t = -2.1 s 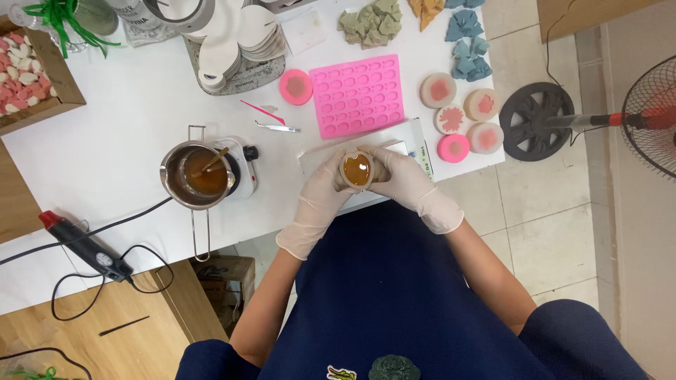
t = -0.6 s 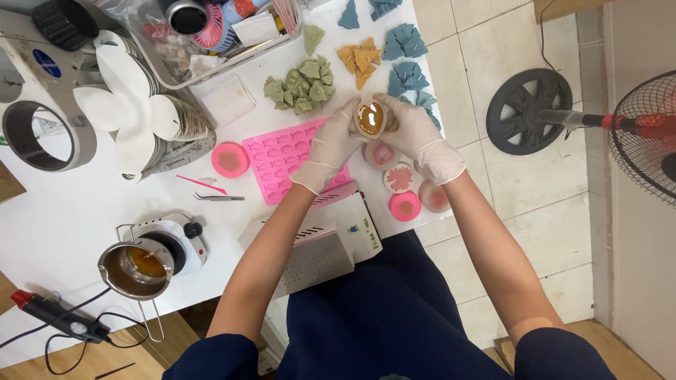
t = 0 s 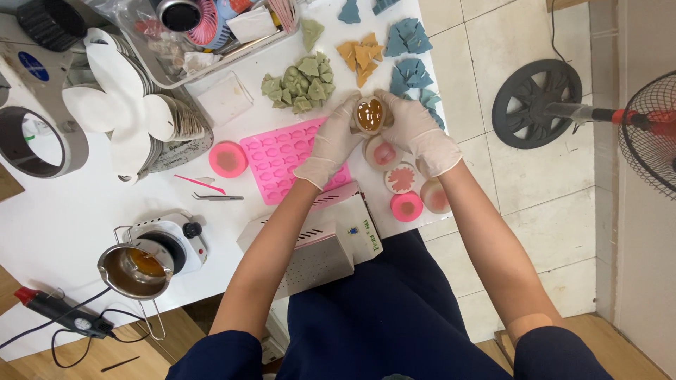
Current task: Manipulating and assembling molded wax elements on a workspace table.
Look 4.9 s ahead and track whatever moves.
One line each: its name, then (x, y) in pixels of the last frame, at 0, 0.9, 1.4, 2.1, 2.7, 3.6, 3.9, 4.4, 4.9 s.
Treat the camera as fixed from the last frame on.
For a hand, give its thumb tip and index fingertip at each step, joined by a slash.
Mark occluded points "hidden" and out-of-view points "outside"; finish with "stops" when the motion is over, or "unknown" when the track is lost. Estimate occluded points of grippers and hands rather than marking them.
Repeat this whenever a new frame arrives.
small round mold with amber wax heart: (369, 115) (372, 140) stops
pink rectangular silicone mold tray: (289, 159) (306, 161) (309, 158) (303, 228) (304, 294) (290, 297) (290, 312) stops
left hand: (371, 133)/(359, 94) (286, 180)/(277, 183) (274, 182)/(274, 181) (265, 238)/(227, 218) (256, 334)/(263, 311) outside outside outside (113, 367)/(123, 355)
right hand: (379, 128)/(378, 91) (353, 161)/(359, 142) (335, 150)/(345, 137) (346, 230)/(336, 227) (341, 283)/(341, 261) (297, 296)/(302, 279) (158, 312)/(152, 285) (160, 286)/(185, 246) (159, 286)/(188, 243)

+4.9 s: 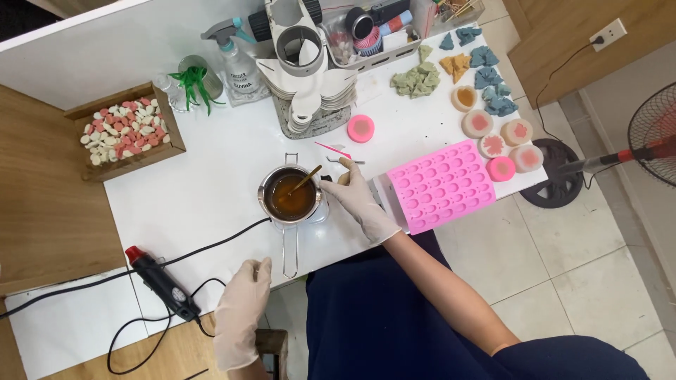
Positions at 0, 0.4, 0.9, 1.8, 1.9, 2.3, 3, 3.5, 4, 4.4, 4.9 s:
round white silicone flower mold: (492, 146) (492, 146) (501, 145) (519, 145) (528, 138) (526, 131) (442, 151) (357, 143) (325, 147) (320, 146) (304, 180)
pink wax flower: (492, 146) (492, 146) (501, 145) (520, 145) (529, 137) (526, 129) (445, 153) (358, 143) (325, 147) (321, 145) (308, 178)
left hand: (270, 260)/(263, 269) (256, 235)/(252, 235) (350, 210)/(352, 215) (479, 192)/(472, 184) (499, 178)/(468, 159) (525, 136)/(502, 124) (454, 136)/(448, 135) (332, 147)/(341, 138) (292, 142)/(315, 146) (284, 132)/(308, 141) (291, 166)/(293, 169)
right hand: (322, 186)/(341, 161) (319, 187)/(340, 162) (487, 158)/(488, 145) (510, 157)/(524, 131) (515, 150)/(533, 116) (532, 168)/(552, 100) (455, 130)/(444, 134) (385, 119)/(376, 129) (359, 123)/(342, 133) (348, 132)/(334, 132) (325, 169)/(318, 162)

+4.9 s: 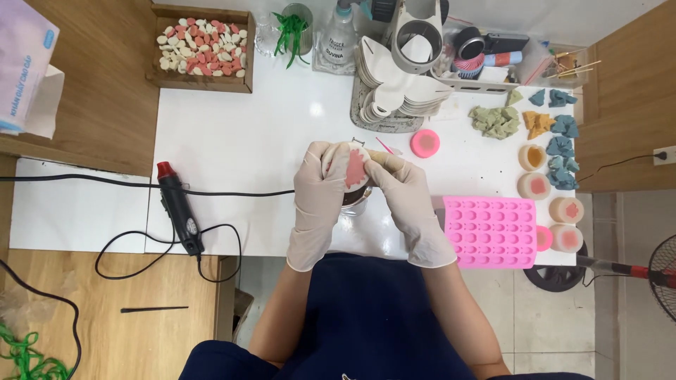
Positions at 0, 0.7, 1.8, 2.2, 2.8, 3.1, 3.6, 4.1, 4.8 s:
round white silicone flower mold: (348, 167) (328, 174) (318, 175) (325, 176) (336, 178) (329, 161) (340, 164) (341, 152) (340, 165)
pink wax flower: (352, 167) (331, 174) (320, 175) (327, 176) (337, 178) (331, 161) (343, 165) (341, 151) (342, 165)
left hand: (344, 149)/(342, 152) (323, 159)/(323, 168) (300, 159)/(311, 171) (307, 158)/(316, 174) (320, 157)/(329, 162) (320, 154)/(329, 152) (325, 148)/(336, 151) (325, 154)/(337, 152) (320, 154)/(334, 154)
right hand: (370, 164)/(362, 155) (355, 172)/(355, 161) (352, 182)/(347, 171) (353, 163)/(340, 170) (355, 165)/(347, 167) (352, 156)/(342, 161) (362, 150)/(351, 159) (370, 152)/(356, 160) (362, 158)/(352, 163)

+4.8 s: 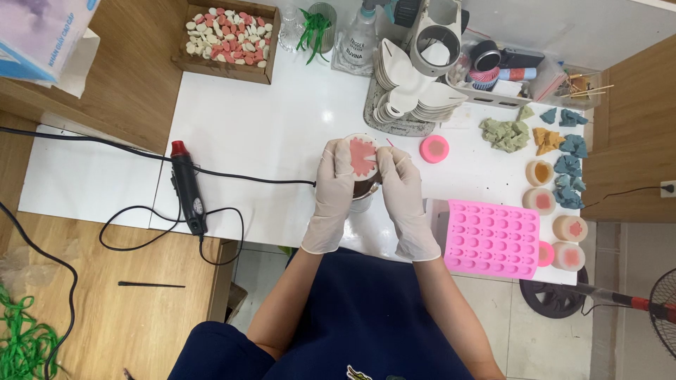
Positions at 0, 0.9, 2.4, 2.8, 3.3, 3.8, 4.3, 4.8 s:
round white silicone flower mold: (360, 157) (365, 166) (365, 166) (367, 170) (367, 172) (365, 160) (370, 165) (402, 175)
pink wax flower: (361, 157) (366, 166) (368, 166) (371, 169) (371, 173) (365, 159) (370, 164) (402, 174)
left hand: (343, 144)/(355, 146) (355, 145)/(364, 154) (354, 147)/(364, 155) (361, 156)/(365, 151) (366, 152)/(370, 160) (348, 148)/(358, 151) (348, 154)/(358, 156) (385, 158)/(392, 164)
right hand: (382, 153)/(371, 158) (385, 152)/(374, 160) (393, 147)/(377, 155) (389, 152)/(378, 163) (387, 155)/(379, 163) (388, 148)/(377, 155) (395, 151)/(385, 157) (426, 175)/(414, 176)

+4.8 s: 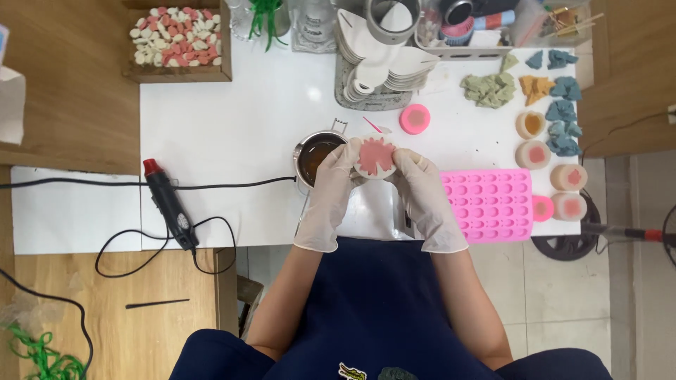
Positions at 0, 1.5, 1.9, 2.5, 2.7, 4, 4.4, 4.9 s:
round white silicone flower mold: (375, 157) (464, 202) (461, 202) (470, 202) (471, 204) (468, 205) (467, 193) (466, 196)
left hand: (353, 143)/(364, 148) (460, 200)/(453, 194) (456, 199)/(447, 192) (462, 192)/(458, 183) (466, 201)/(463, 187) (464, 206)/(455, 178) (459, 191)/(450, 179) (461, 196)/(450, 191)
right hand: (400, 153)/(389, 155) (476, 208)/(475, 200) (473, 205)/(474, 199) (481, 201)/(477, 191) (482, 198)/(477, 189) (479, 203)/(478, 191) (478, 201)/(475, 192) (475, 200)/(477, 193)

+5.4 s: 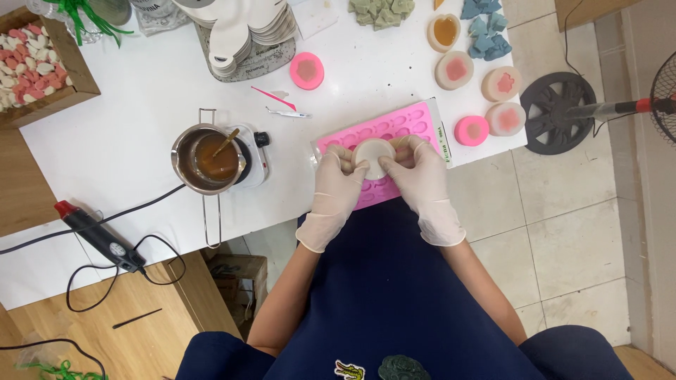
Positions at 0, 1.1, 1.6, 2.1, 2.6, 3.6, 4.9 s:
round white silicone flower mold: (374, 158) (376, 155) (359, 151) (243, 157) (161, 169) (344, 145) (371, 80)
left hand: (365, 165)/(353, 161) (365, 159)/(361, 148) (344, 150)/(349, 150) (248, 171)/(236, 168) (170, 180)/(161, 183) (204, 205)/(191, 193) (323, 222)/(316, 213)
right hand: (382, 161)/(389, 149) (386, 159)/(392, 133) (390, 145)/(378, 128) (262, 172)/(268, 142) (203, 158)/(202, 148) (344, 148)/(356, 125) (379, 72)/(383, 61)

